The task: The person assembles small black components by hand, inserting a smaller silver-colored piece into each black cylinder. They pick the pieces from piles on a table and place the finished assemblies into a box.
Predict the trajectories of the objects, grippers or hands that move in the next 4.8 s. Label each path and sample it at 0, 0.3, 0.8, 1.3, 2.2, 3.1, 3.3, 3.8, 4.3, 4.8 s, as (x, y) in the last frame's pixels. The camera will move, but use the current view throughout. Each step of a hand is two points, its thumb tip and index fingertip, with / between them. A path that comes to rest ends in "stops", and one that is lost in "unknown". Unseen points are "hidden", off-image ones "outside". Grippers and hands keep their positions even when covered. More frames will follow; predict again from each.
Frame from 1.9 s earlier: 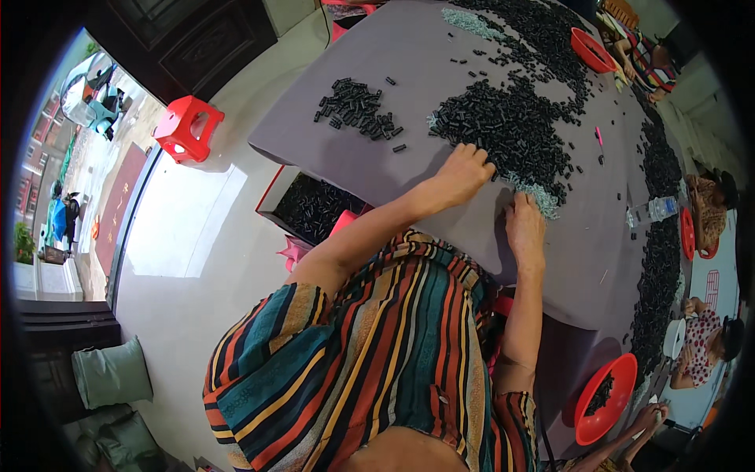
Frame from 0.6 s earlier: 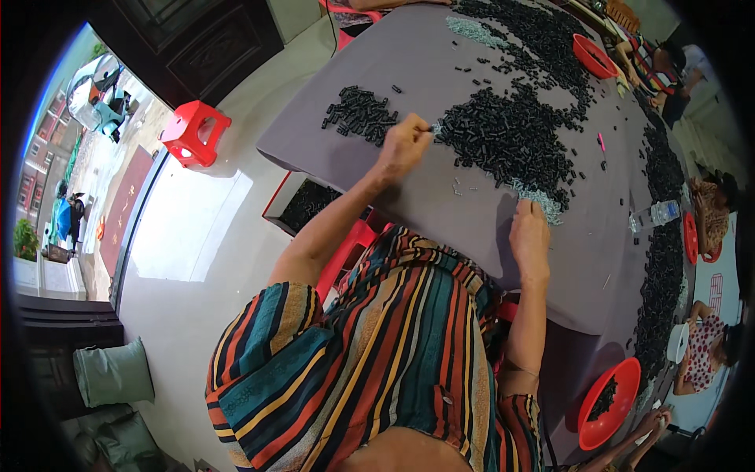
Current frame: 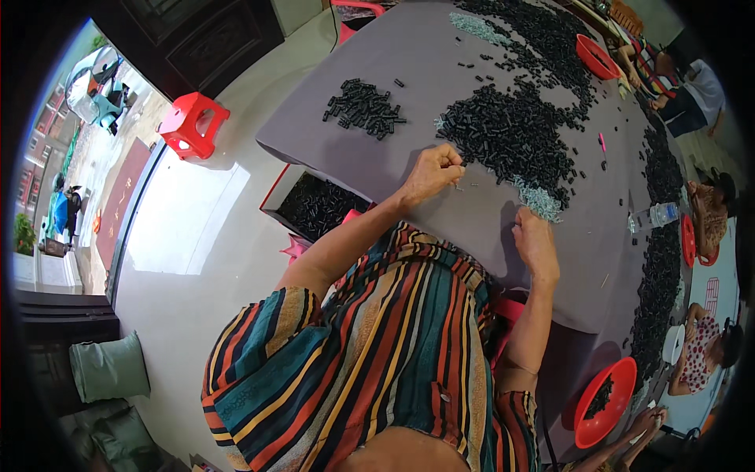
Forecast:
small black cylinder: (455, 164) (458, 164) (464, 162) (464, 167) (503, 205) (501, 200) (498, 197) (502, 210) (470, 144) (474, 146)
left hand: (461, 167)/(458, 164) (461, 166)/(458, 163) (465, 165)/(465, 161) (465, 168)/(463, 163) (500, 208)/(503, 203) (500, 204)/(500, 197) (501, 199)/(501, 192) (502, 212)/(501, 208) (468, 146)/(471, 144) (470, 146)/(473, 144)
right hand: (520, 222)/(521, 218) (516, 206)/(517, 202) (515, 199)/(513, 195) (521, 199)/(522, 192) (511, 205)/(513, 202) (508, 208)/(509, 202) (518, 206)/(518, 200) (512, 210)/(514, 199) (528, 197)/(527, 196) (498, 168)/(508, 171)

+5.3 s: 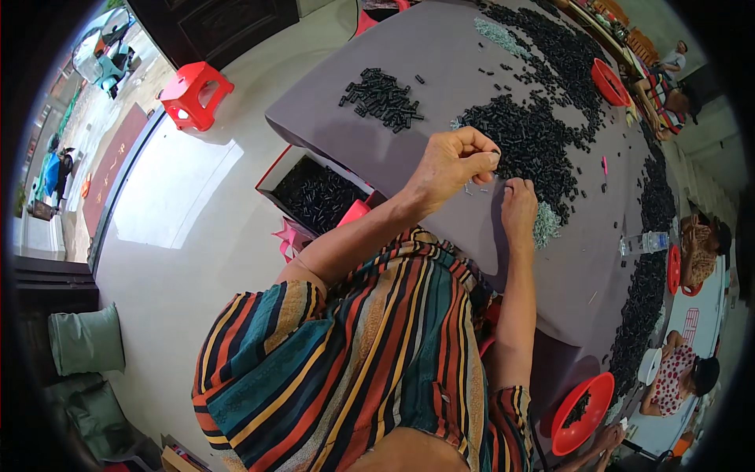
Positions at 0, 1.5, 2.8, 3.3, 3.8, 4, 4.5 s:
small black cylinder: (497, 152) (517, 222) (521, 229) (519, 228) stops
left hand: (495, 155)/(495, 154) (513, 222)/(513, 219) (516, 229)/(515, 226) (516, 230)/(513, 229) (515, 225)/(510, 225) stops
right hand: (508, 184)/(511, 181) (521, 226)/(525, 214) (528, 226)/(532, 219) (524, 224)/(527, 218) (523, 222)/(526, 216) (522, 226)/(524, 217) (520, 230)/(528, 214)

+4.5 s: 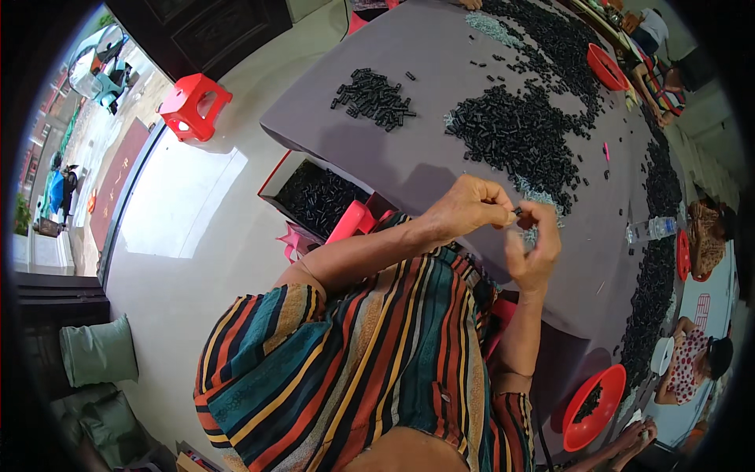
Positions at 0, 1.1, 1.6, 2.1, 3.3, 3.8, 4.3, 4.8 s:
small black cylinder: (517, 214) (518, 235) (516, 224) hidden (505, 221) (491, 222) (456, 171) (423, 130)
left hand: (511, 214)/(509, 215) (506, 232)/(503, 235) (509, 227)/(505, 226) (507, 237)/(500, 236) (495, 214)/(492, 215) (483, 217)/(479, 219) (464, 175)/(460, 177) (421, 134)/(417, 132)
right hand: (518, 221)/(524, 204) (500, 225)/(521, 239) (521, 219)/(520, 222) (517, 222)/(517, 238) (486, 213)/(509, 224) (475, 212)/(491, 226) (509, 207)/(517, 206) (501, 207)/(503, 199)

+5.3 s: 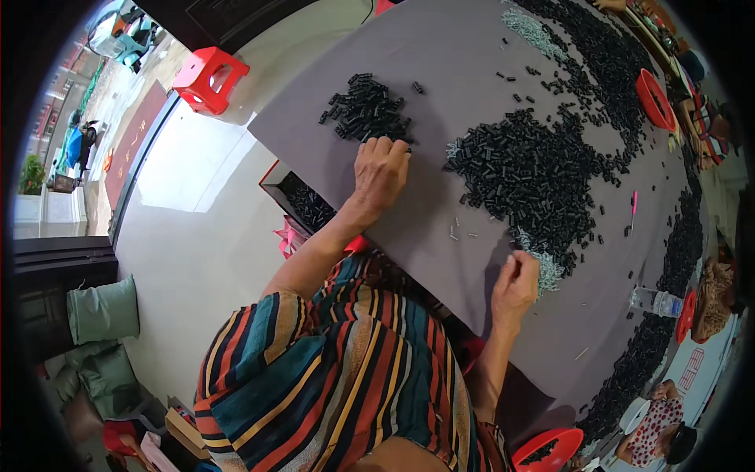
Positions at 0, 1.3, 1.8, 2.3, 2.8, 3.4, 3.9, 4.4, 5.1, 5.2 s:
small black cylinder: hidden (499, 236) (505, 270) (497, 265) (478, 361) (484, 346) (491, 329) (503, 253) stops
small black cylindrical cap: hidden hidden hidden hidden hidden hidden (498, 218) (523, 247) (513, 252) (514, 253)
left hand: (407, 155)/(406, 149) (493, 236)/(491, 231) (500, 267)/(503, 264) (490, 265)/(495, 258) (471, 358)/(476, 353) (476, 343)/(482, 339) (481, 329)/(486, 323) (496, 256)/(498, 251) stops
right hand: (510, 254)/(514, 251) (526, 272)/(526, 270) (519, 268)/(520, 265) (504, 268)/(509, 259) (483, 235)/(484, 227) (464, 202)/(469, 196) (502, 218)/(501, 212) (530, 246)/(530, 239) (517, 252)/(525, 251) (516, 254)/(525, 252)

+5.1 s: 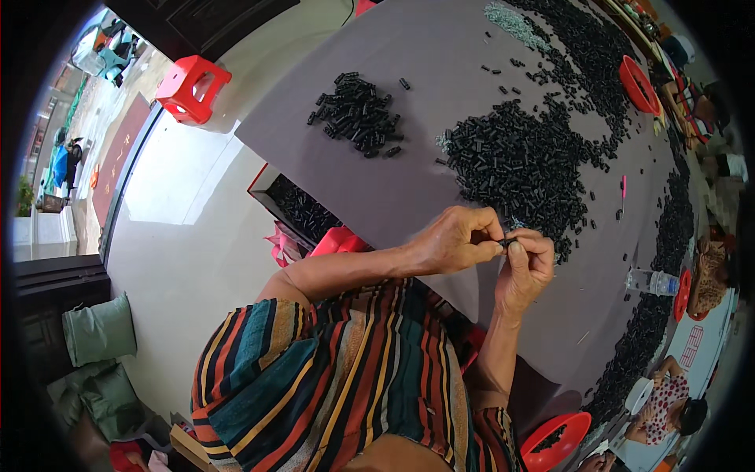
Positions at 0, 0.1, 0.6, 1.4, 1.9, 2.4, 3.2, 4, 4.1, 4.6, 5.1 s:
small black cylinder: (501, 243) (503, 243) (502, 247) (488, 243) (488, 244) (484, 238) (497, 251) stops
left hand: (495, 246)/(492, 240) (495, 247)/(493, 240) (495, 250)/(492, 243) (482, 238)/(475, 239) (480, 241)/(473, 239) (478, 240)/(469, 235) (489, 249)/(487, 252) stops
right hand: (515, 240)/(522, 238) (514, 242)/(523, 240) (506, 247)/(513, 243) (466, 234)/(488, 243) (464, 237)/(484, 246) (463, 235)/(481, 241) (467, 249)/(499, 235) (476, 247)/(497, 256) (475, 247)/(496, 256) (473, 247)/(497, 247) (473, 249)/(497, 248)

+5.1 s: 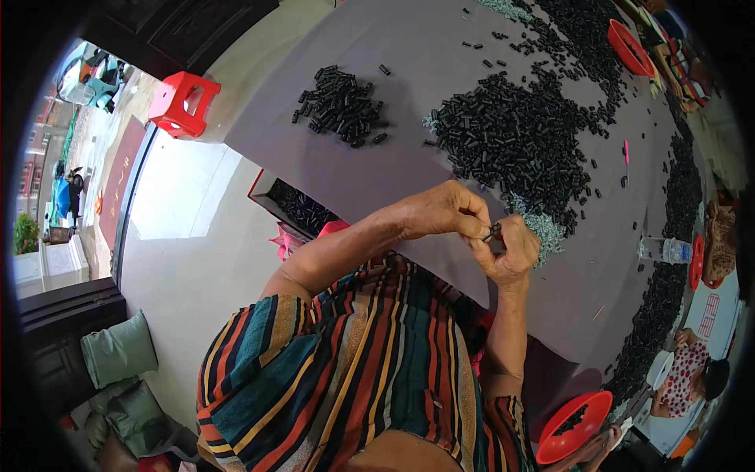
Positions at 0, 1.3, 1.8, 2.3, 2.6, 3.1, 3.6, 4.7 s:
left hand: (485, 230)/(484, 236) (471, 221)/(467, 222) (354, 95)/(341, 95) (426, 128)/(423, 123) (459, 176)/(464, 170) (464, 185)/(475, 179) (461, 181)/(469, 175) (485, 196)/(484, 189)
right hand: (471, 228)/(497, 225) (461, 225)/(482, 227) (538, 209)/(540, 207) (468, 208)/(469, 201) (470, 211)/(475, 208) (493, 206)/(494, 191) (504, 203)/(503, 191) (519, 204)/(519, 199)

